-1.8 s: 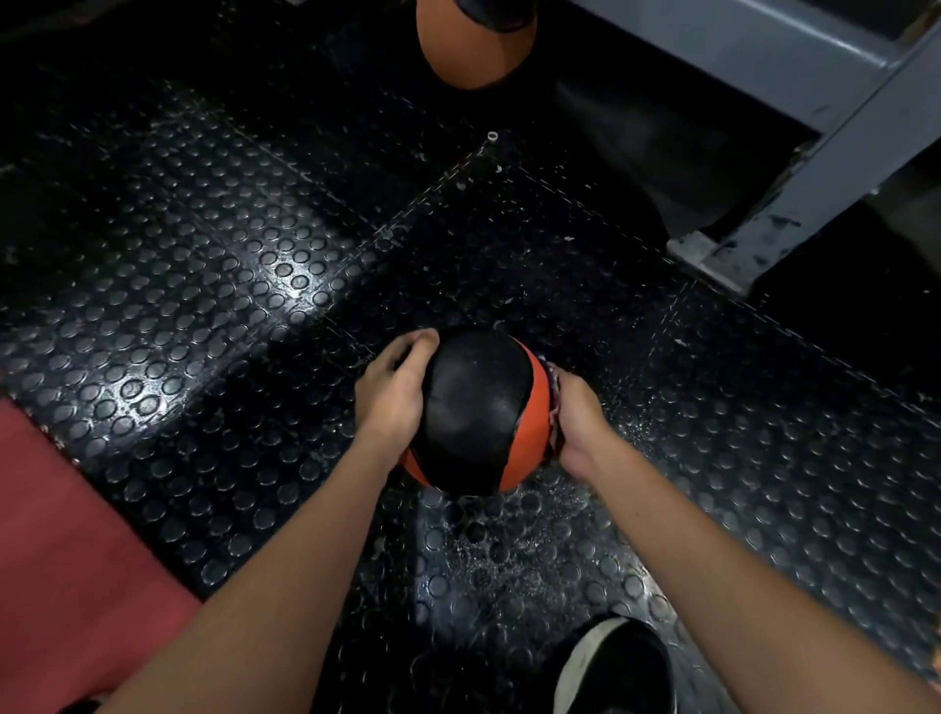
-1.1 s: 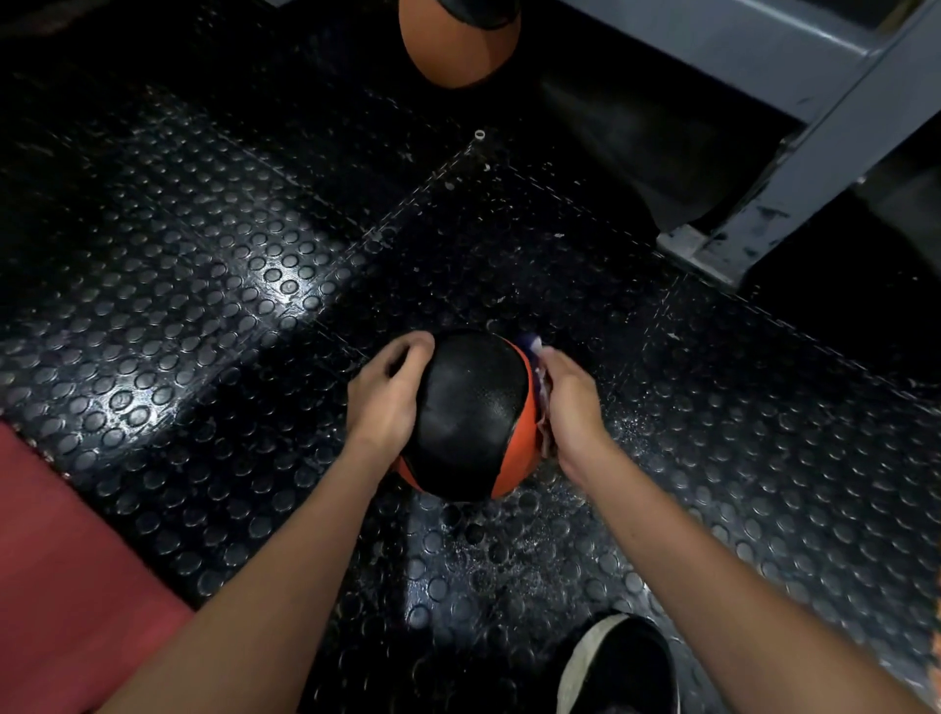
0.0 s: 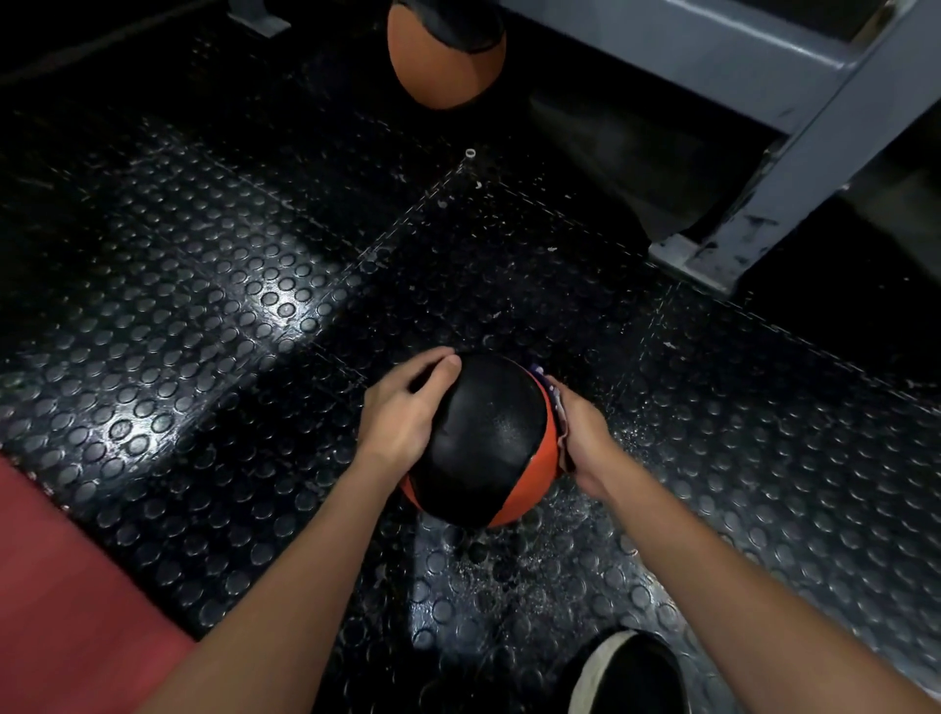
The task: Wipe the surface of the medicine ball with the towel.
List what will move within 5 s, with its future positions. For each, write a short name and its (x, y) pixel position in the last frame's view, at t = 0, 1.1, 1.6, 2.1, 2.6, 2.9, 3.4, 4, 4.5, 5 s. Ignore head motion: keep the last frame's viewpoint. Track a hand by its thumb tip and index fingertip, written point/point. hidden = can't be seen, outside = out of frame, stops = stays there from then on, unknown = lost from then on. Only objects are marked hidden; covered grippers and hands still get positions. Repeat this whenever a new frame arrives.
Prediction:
black and orange medicine ball: (478, 440) (468, 442) (464, 440) (470, 438) (463, 443) (451, 439) (456, 444) (455, 455) (453, 414) (446, 414)
small purple patterned towel: (556, 412) (498, 389) (527, 402) (545, 418) (548, 445) (494, 390) (520, 407) (538, 445) (532, 409) (476, 382)
left hand: (457, 355)/(462, 349) (410, 352)/(407, 365) (416, 348)/(417, 359) (429, 343)/(424, 359) (415, 346)/(422, 365) (398, 349)/(404, 369) (416, 347)/(421, 362) (405, 360)/(408, 378) (411, 339)/(411, 342) (408, 341)/(403, 340)
right hand: (548, 378)/(526, 390) (507, 356)/(488, 348) (529, 360)/(507, 361) (537, 376)/(508, 384) (537, 401)/(507, 436) (499, 360)/(482, 352) (521, 365)/(497, 364) (534, 397)/(489, 421) (543, 372)/(522, 360) (488, 357)/(475, 330)

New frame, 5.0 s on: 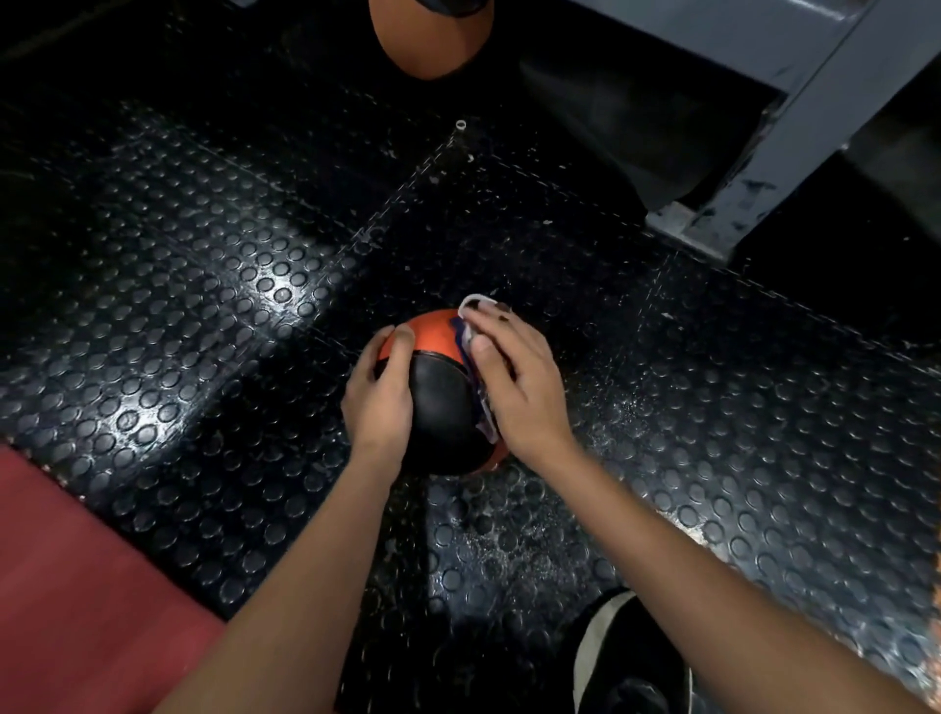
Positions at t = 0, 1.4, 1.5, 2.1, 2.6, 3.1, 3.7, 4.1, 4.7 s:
black and orange medicine ball: (447, 393) (464, 402) (461, 398) (457, 414) (450, 412) (452, 418) (451, 419) (438, 412) (447, 413)
small purple patterned towel: (475, 361) (547, 400) (541, 395) (535, 394) (527, 388) (533, 422) (529, 402) (511, 381) (529, 406)
left hand: (406, 323)/(401, 321) (442, 327)/(418, 316) (425, 307)/(401, 322) (429, 315)/(429, 324) (415, 315)/(419, 328) (414, 321)/(419, 333) (417, 323)/(423, 335) (406, 318)/(407, 333) (394, 315)/(398, 332)
right hand: (486, 336)/(472, 309) (538, 363)/(541, 384) (542, 357)/(518, 362) (526, 353)/(495, 388) (512, 338)/(489, 371) (527, 379)/(514, 411) (522, 359)/(500, 381) (516, 354)/(485, 352) (529, 365)/(501, 374)

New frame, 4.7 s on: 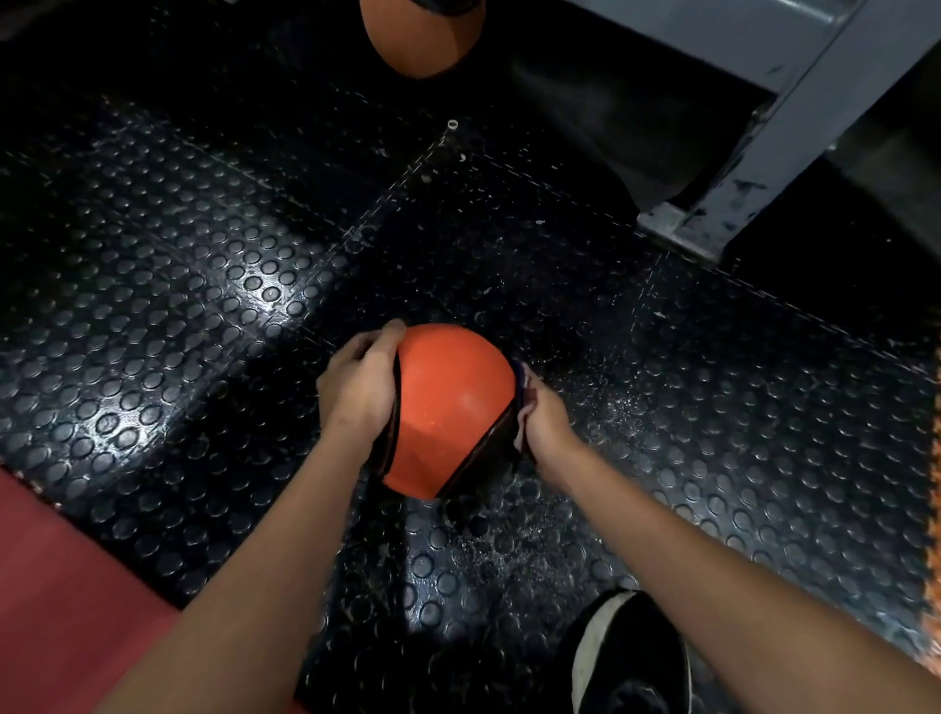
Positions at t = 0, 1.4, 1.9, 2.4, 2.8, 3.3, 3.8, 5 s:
small purple patterned towel: (525, 405) (525, 407) (530, 389) (538, 398) (504, 364) (495, 369) (537, 419) (487, 368)
left hand: (388, 312)/(391, 330) (408, 316)/(417, 316) (418, 316)/(423, 314) (431, 317)/(431, 311) (424, 320)/(424, 312) (414, 325)/(418, 316) (432, 315)/(382, 323) (394, 317)/(396, 328)
right hand: (525, 363)/(496, 372) (536, 367)/(523, 376) (532, 345)/(511, 344) (530, 359)/(517, 376) (504, 313)/(484, 324) (499, 329)/(483, 331) (540, 395)/(537, 397) (499, 318)/(478, 317)

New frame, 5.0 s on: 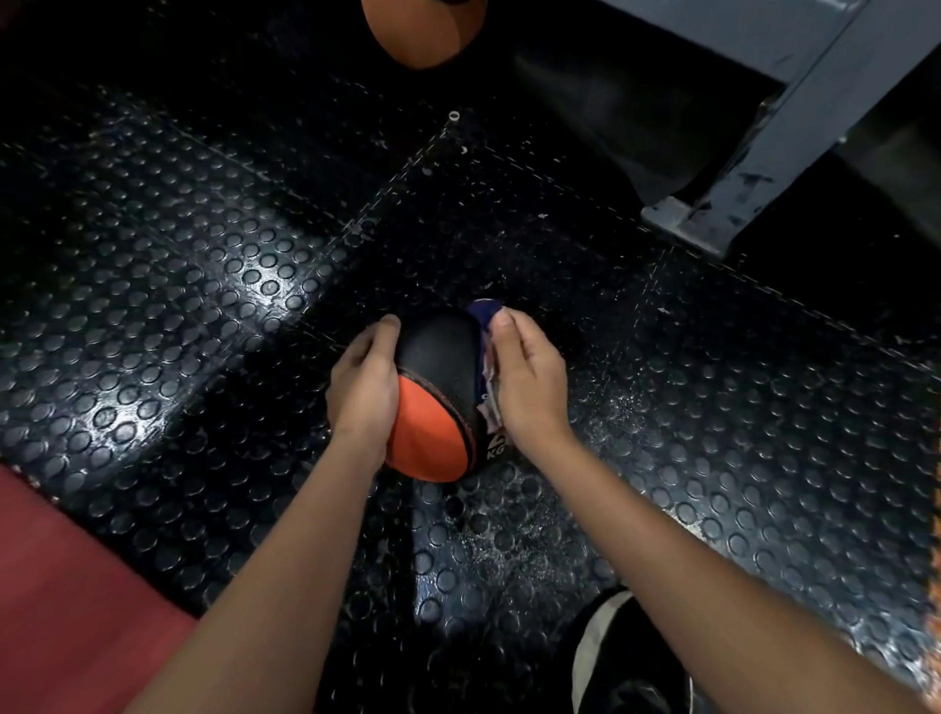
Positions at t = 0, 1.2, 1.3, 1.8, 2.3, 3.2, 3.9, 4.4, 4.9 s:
black and orange medicine ball: (438, 395) (440, 413) (443, 417) (454, 424) (448, 402) (438, 403) (448, 405) (440, 402) (438, 398)
small purple patterned towel: (488, 364) (488, 366) (521, 389) (535, 422) (506, 449) (503, 378) (537, 408) (512, 368) (490, 350)
left hand: (393, 311)/(396, 323) (395, 337)/(400, 330) (398, 340)/(403, 330) (393, 335)/(378, 364) (416, 314)/(418, 312) (391, 319)/(399, 321) (410, 320)/(421, 323) (412, 314)/(416, 313) (399, 313)/(406, 317)
right hand: (500, 312)/(479, 311) (489, 316)/(462, 325) (511, 335)/(486, 356) (509, 349)/(482, 383) (544, 394)/(526, 400) (515, 326)/(490, 323) (550, 363)/(528, 381) (503, 339)/(509, 307) (499, 318)/(483, 317)

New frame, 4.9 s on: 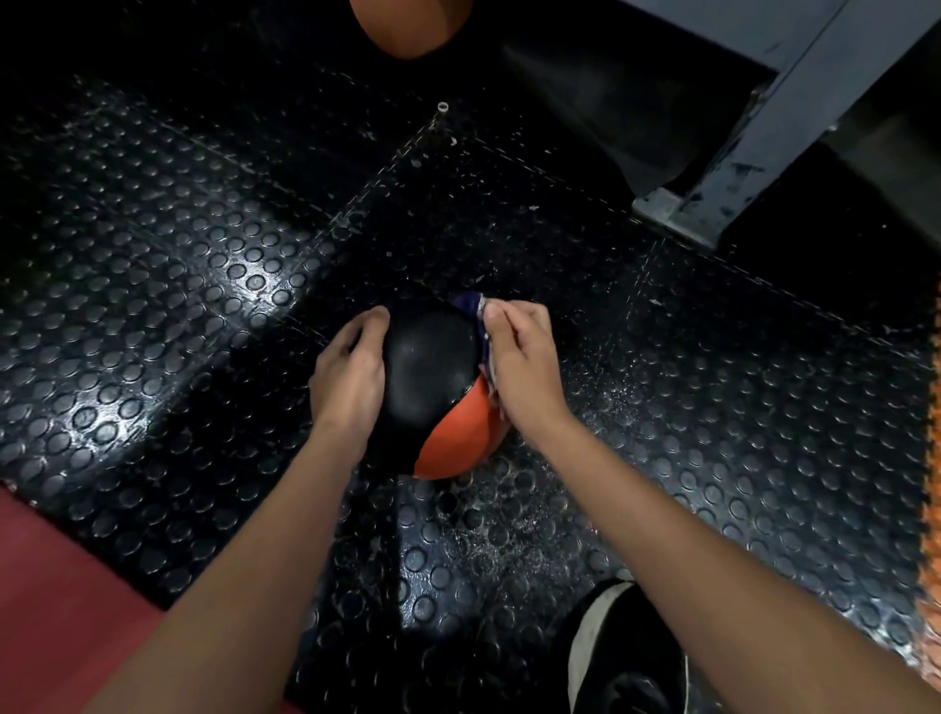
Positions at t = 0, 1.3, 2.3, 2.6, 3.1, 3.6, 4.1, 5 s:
small purple patterned towel: (482, 343) (483, 409) (507, 356) (468, 349) (513, 357) (503, 336) (491, 335) (501, 340)
left hand: (388, 305)/(395, 310) (396, 302)/(398, 310) (387, 309)/(394, 313) (390, 303)/(395, 308) (398, 307)/(404, 307) (401, 300)/(403, 302) (402, 314)/(407, 310) (376, 316)/(390, 336)
right hand: (491, 310)/(474, 309) (475, 364)/(473, 357) (490, 312)/(485, 343) (464, 305)/(461, 304) (501, 317)/(500, 354) (500, 306)/(478, 331) (503, 313)/(477, 320) (525, 303)/(490, 294)

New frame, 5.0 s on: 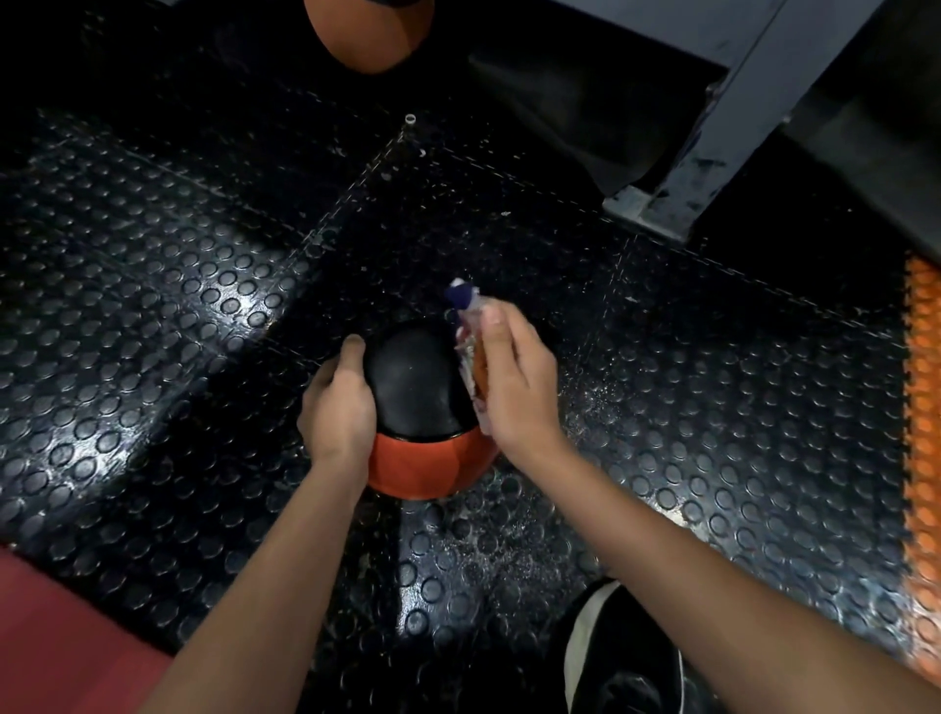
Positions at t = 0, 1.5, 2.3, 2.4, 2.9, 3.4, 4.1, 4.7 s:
black and orange medicine ball: (423, 411) (404, 410) (411, 414) (410, 412) (414, 389) (406, 402) stops
small purple patterned towel: (472, 350) (450, 363) (508, 395) (503, 367) (480, 374) (469, 393) (492, 419) (430, 326)
left hand: (348, 334)/(365, 353) (347, 332)/(375, 354) (280, 326)/(296, 346) (288, 338)/(329, 363) (345, 304)/(359, 307) (334, 322)/(364, 338) (346, 307)/(352, 336) (350, 306)/(350, 332)
right hand: (492, 313)/(459, 305) (460, 309)/(434, 323) (519, 364)/(494, 367) (519, 333)/(491, 341) (500, 316)/(474, 332) (493, 356)/(476, 336) (491, 373)/(468, 400) (438, 314)/(420, 313)

